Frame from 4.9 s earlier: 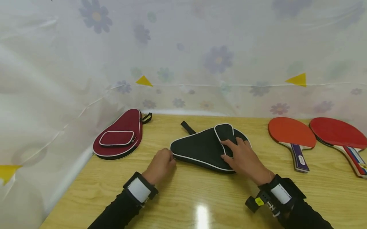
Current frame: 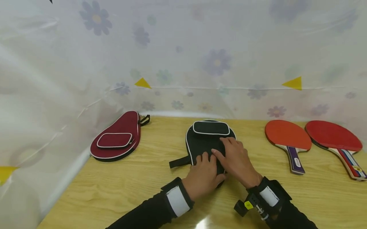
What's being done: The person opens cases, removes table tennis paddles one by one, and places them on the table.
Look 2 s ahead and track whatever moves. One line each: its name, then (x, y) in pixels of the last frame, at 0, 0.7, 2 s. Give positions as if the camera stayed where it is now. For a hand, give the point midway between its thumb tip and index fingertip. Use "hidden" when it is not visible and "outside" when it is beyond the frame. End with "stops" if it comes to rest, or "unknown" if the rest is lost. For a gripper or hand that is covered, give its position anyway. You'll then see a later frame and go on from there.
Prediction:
black paddle case with white piping: (210, 146) (210, 145) (192, 150)
left hand: (222, 164) (220, 158) (189, 145)
right hand: (220, 145) (229, 138) (211, 155)

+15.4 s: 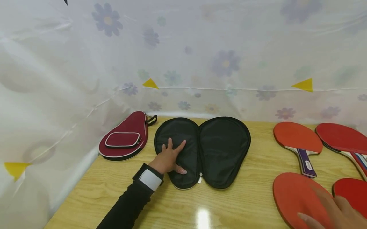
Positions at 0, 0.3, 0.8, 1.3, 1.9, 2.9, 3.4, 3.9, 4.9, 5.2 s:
black paddle case with white piping: (201, 151) (201, 151) (201, 151) (201, 151) (200, 152) (210, 150) (217, 148) (222, 145) (219, 149) (219, 150)
left hand: (187, 156) (187, 156) (188, 156) (187, 156) (181, 148) (202, 138) (220, 142) (238, 159) (235, 174) (231, 177)
right hand: (304, 194) (264, 162) (223, 151) (221, 160) stops

